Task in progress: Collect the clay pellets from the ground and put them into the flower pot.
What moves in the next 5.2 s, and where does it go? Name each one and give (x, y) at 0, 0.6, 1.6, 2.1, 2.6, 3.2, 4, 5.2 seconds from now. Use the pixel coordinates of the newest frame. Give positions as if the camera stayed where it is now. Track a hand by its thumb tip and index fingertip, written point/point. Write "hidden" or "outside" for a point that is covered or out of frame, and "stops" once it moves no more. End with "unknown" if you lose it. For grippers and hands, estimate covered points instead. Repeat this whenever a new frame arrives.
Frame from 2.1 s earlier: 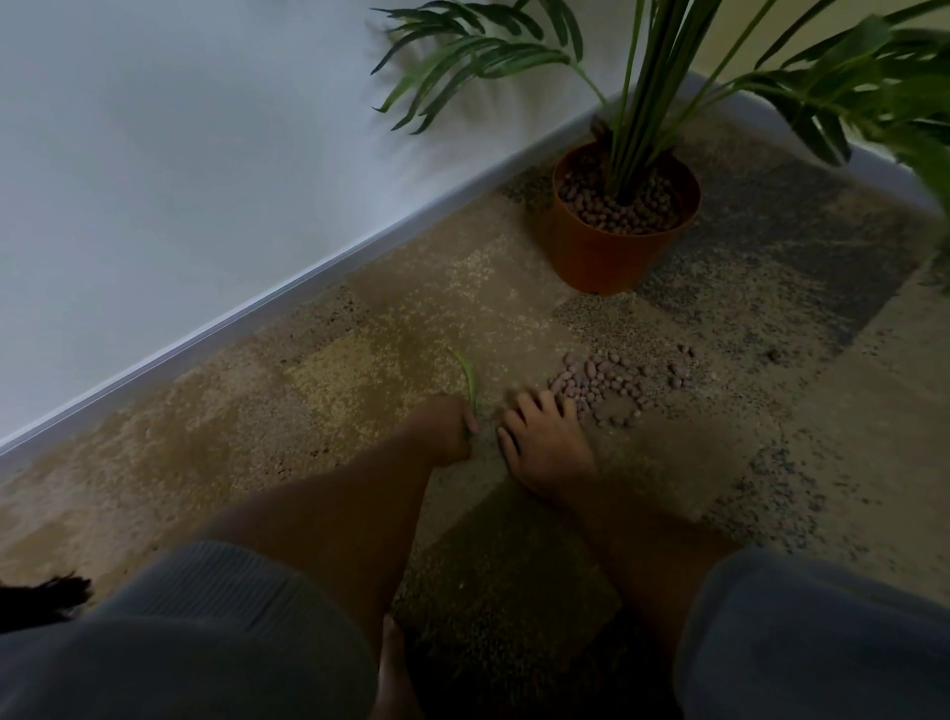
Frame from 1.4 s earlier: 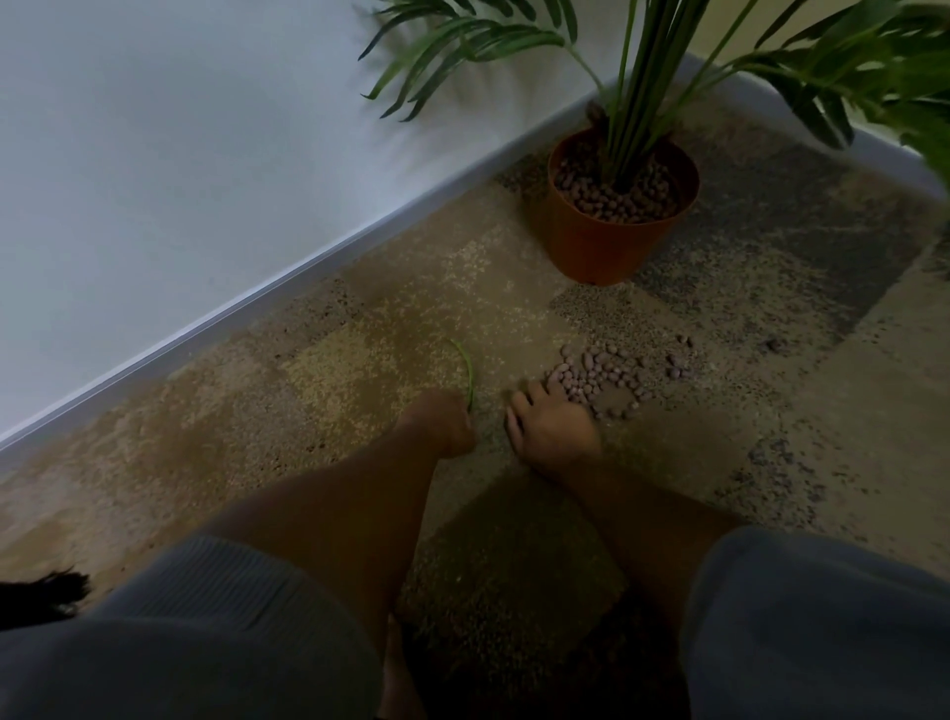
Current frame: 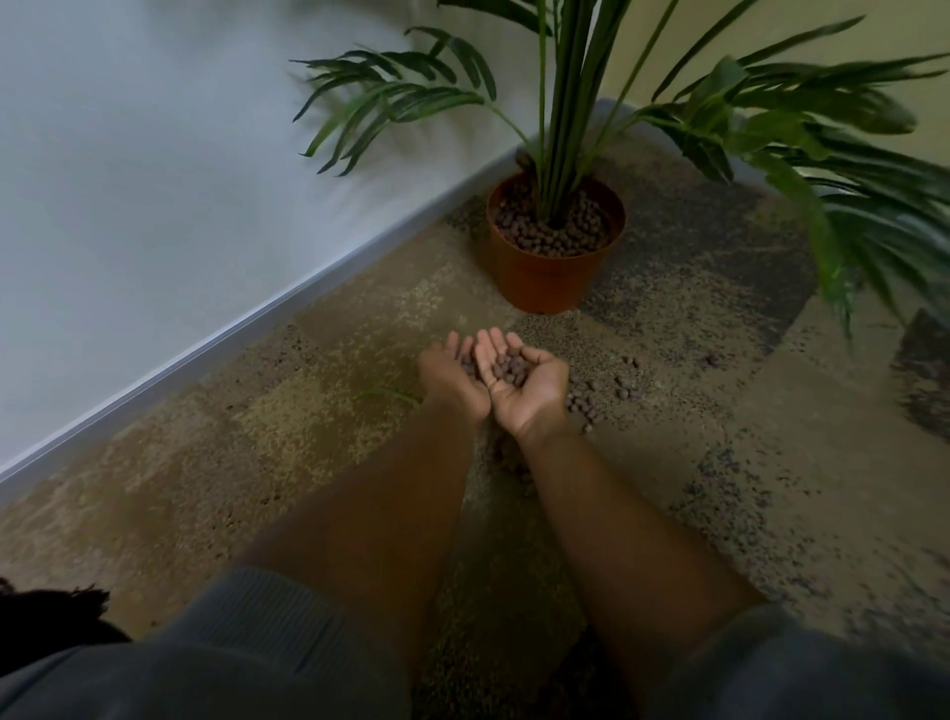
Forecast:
handful of brown clay pellets: (505, 368) (553, 220) hidden hidden hidden hidden hidden hidden
handful of brown clay pellets: hidden hidden (529, 405) (527, 404) (519, 412) (528, 389) (525, 371) (549, 211)
left hand: (438, 347)/(465, 330) (510, 190)/(535, 184) (539, 363)/(533, 350) (518, 436)/(520, 393) (523, 401)/(538, 386) (498, 368)/(512, 357) (478, 349)/(498, 344) (511, 175)/(543, 164)
right hand: (518, 354)/(497, 335) (603, 193)/(567, 170) (554, 365)/(566, 360) (518, 429)/(528, 382) (527, 403)/(508, 388) (556, 375)/(539, 369) (559, 364)/(541, 343) (589, 204)/(564, 178)

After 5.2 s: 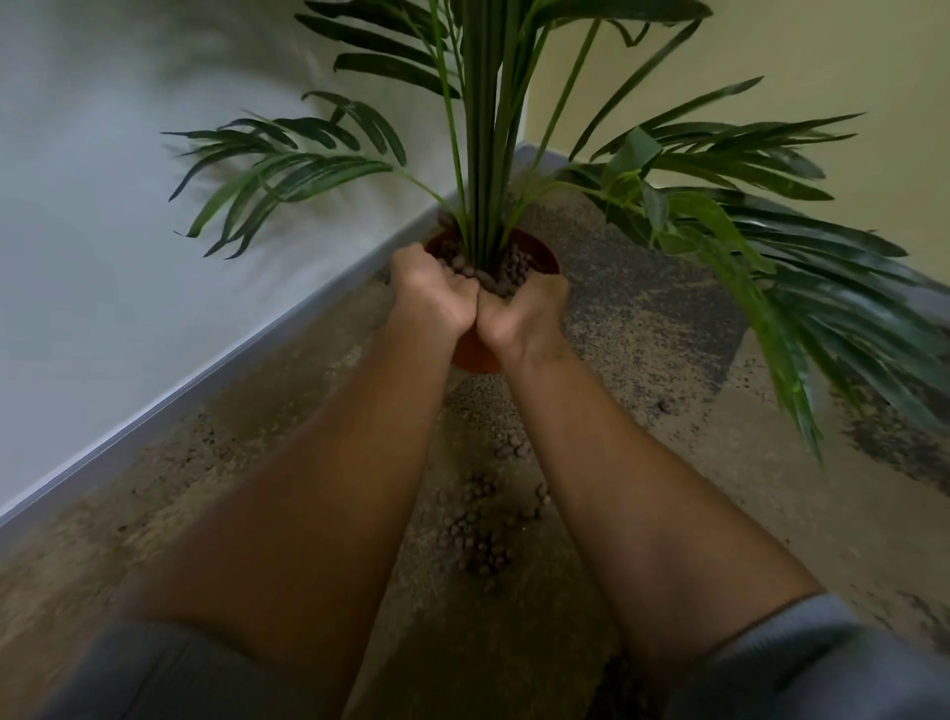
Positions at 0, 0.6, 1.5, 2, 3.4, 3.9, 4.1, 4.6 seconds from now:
handful of brown clay pellets: hidden hidden hidden (523, 455) (514, 487) (503, 476) (486, 462) (501, 435)
left hand: (432, 243)/(467, 228) (399, 359)/(409, 346) (432, 443)/(415, 448) (428, 450)/(417, 449) (514, 473)/(519, 475) (503, 466)/(509, 456) (490, 446)/(501, 430) (435, 418)/(456, 389)
right hand: (519, 268)/(490, 240) (524, 352)/(510, 342) (646, 406)/(671, 397) (572, 437)/(558, 425) (507, 512)/(517, 494) (506, 503)/(514, 498) (537, 463)/(524, 488) (528, 423)/(510, 413)

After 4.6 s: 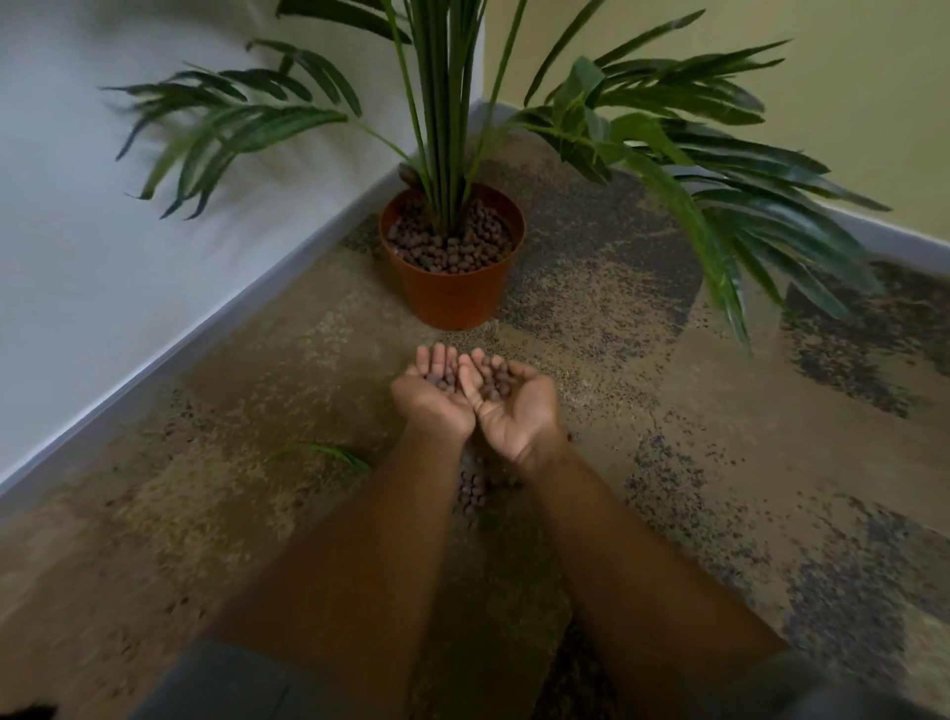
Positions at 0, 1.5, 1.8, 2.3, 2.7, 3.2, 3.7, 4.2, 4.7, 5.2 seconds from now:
handful of brown clay pellets: hidden hidden hidden (502, 424) (488, 424) (478, 463) (472, 449) (472, 446) (477, 426) (464, 323)
left hand: (413, 371)/(432, 343) (459, 366)/(455, 360) (484, 416)/(484, 395) (496, 434)/(512, 414) (491, 449)/(500, 427) (480, 508)/(453, 423) (473, 493)/(475, 461) (464, 407)/(483, 425) (458, 397)/(472, 396) (399, 311)/(418, 288)
right hand: (503, 368)/(485, 359) (534, 358)/(533, 371) (551, 415)/(568, 409) (510, 430)/(509, 430) (539, 462)/(523, 436) (520, 499)/(509, 442) (480, 466)/(476, 455) (493, 430)/(487, 424) (501, 413)/(485, 406) (496, 314)/(477, 300)

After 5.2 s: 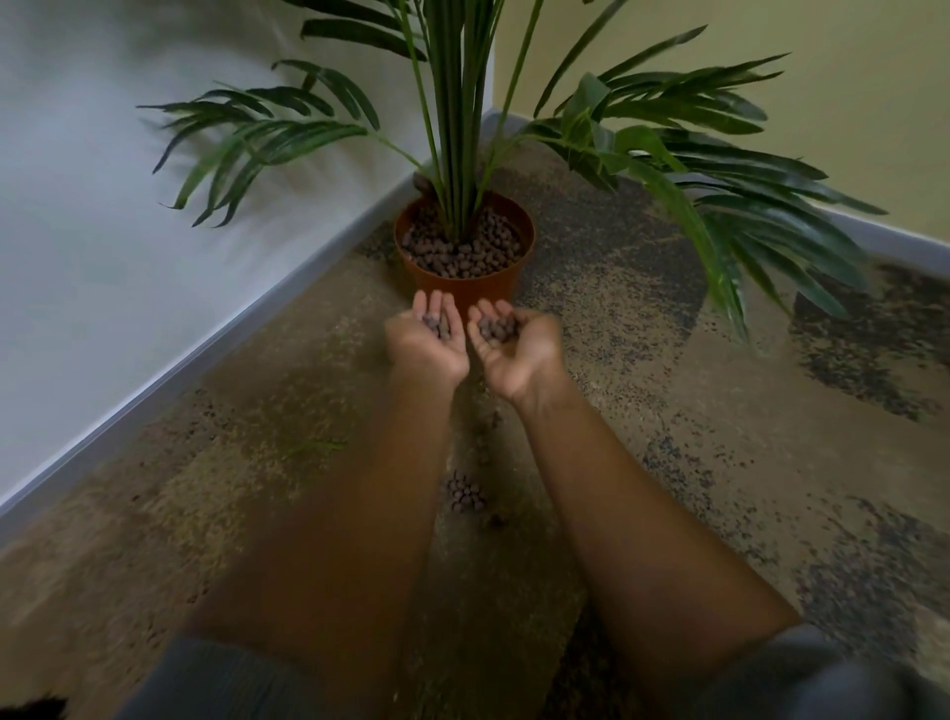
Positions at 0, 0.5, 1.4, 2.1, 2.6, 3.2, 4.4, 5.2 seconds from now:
handful of brown clay pellets: (475, 327) (462, 241) hidden hidden hidden hidden hidden hidden
handful of brown clay pellets: (465, 493) (465, 493) (465, 493) (460, 478) (464, 455) (465, 443) (460, 241) hidden
left hand: (413, 314)/(431, 293) (403, 223)/(427, 223) (444, 431)/(452, 432) (453, 523)/(449, 469) (452, 464)/(460, 461) (441, 422)/(457, 426) (410, 220)/(439, 213) (422, 360)/(430, 356)
right hand: (507, 318)/(488, 305) (526, 217)/(511, 224) (468, 435)/(482, 409) (475, 492)/(458, 466) (461, 464)/(457, 458) (482, 415)/(475, 420) (541, 212)/(518, 222) (484, 393)/(480, 391)

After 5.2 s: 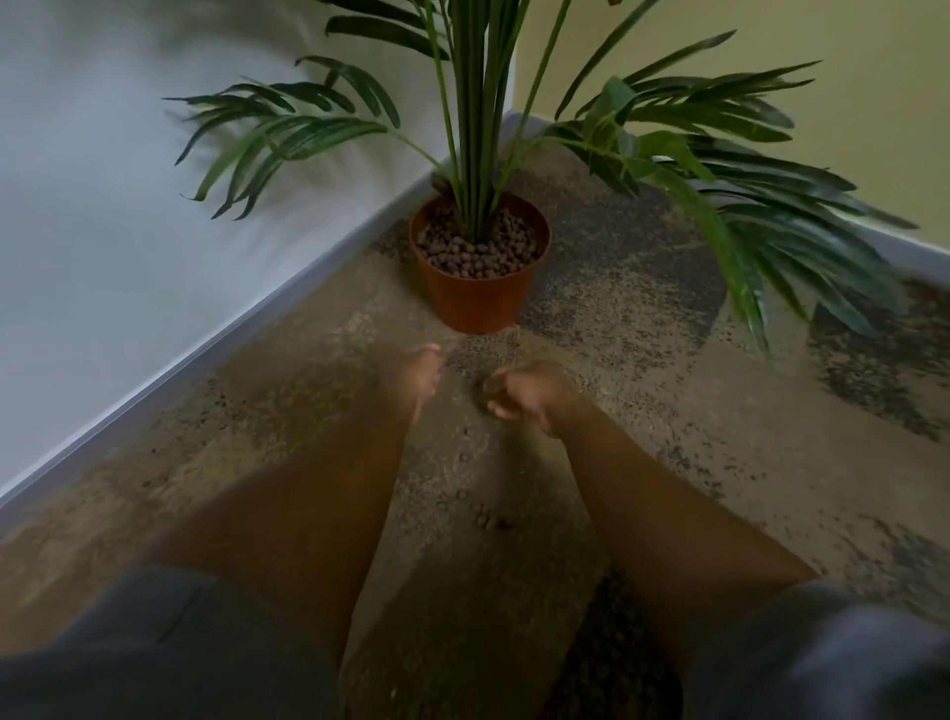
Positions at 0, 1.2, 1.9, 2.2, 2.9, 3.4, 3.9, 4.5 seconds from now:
handful of brown clay pellets: (484, 515) (485, 508) (478, 488) (472, 462) (477, 332) (486, 234) hidden hidden
left hand: (433, 356)/(441, 353) (473, 523)/(469, 495) (455, 493)/(462, 493) (465, 444)/(478, 441) (416, 316)/(443, 304) (443, 216)/(473, 209) (427, 280)/(440, 263) (482, 493)/(477, 489)
right hand: (494, 392)/(490, 390) (479, 517)/(473, 500) (473, 496)/(476, 496) (491, 443)/(484, 441) (517, 313)/(495, 307) (535, 215)/(514, 216) (499, 278)/(489, 269) (469, 440)/(466, 437)

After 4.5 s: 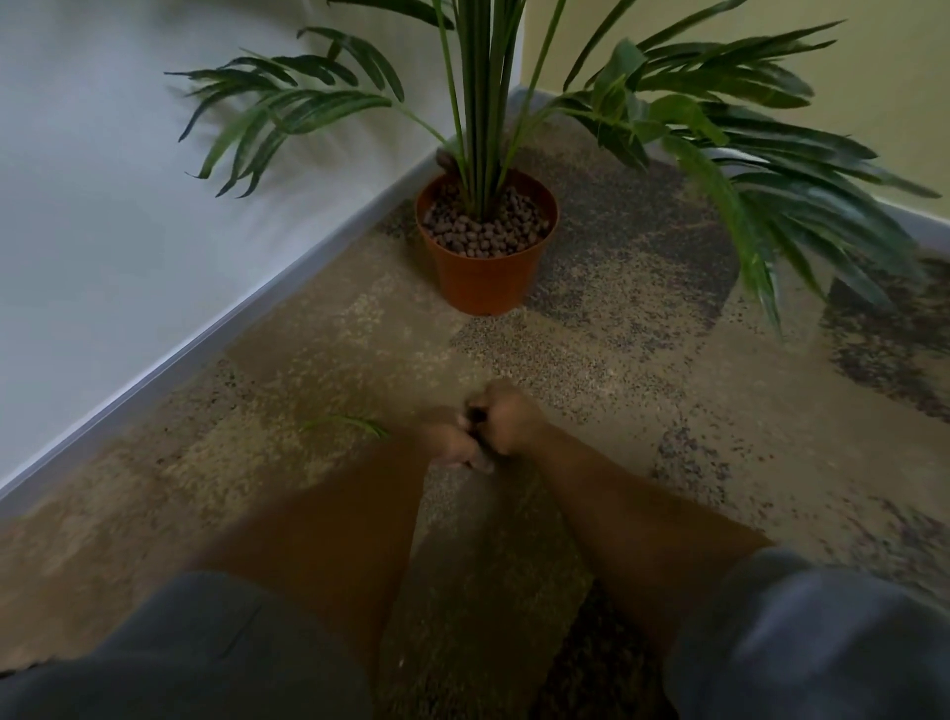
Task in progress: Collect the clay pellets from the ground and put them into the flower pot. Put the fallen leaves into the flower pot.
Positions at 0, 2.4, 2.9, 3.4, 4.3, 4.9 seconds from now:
narrow green leaf: (356, 423) (333, 357) (302, 358) (295, 354) (419, 167) (450, 192)
left hand: (488, 472)/(484, 468) (367, 402)/(371, 405) (342, 405)/(342, 405) (356, 399)/(356, 405) (425, 205)/(433, 205) (436, 215)/(438, 203)
right hand: (475, 420)/(472, 417) (441, 359)/(439, 354) (369, 358)/(377, 349) (377, 356)/(383, 361) (540, 193)/(531, 192) (539, 189)/(517, 182)

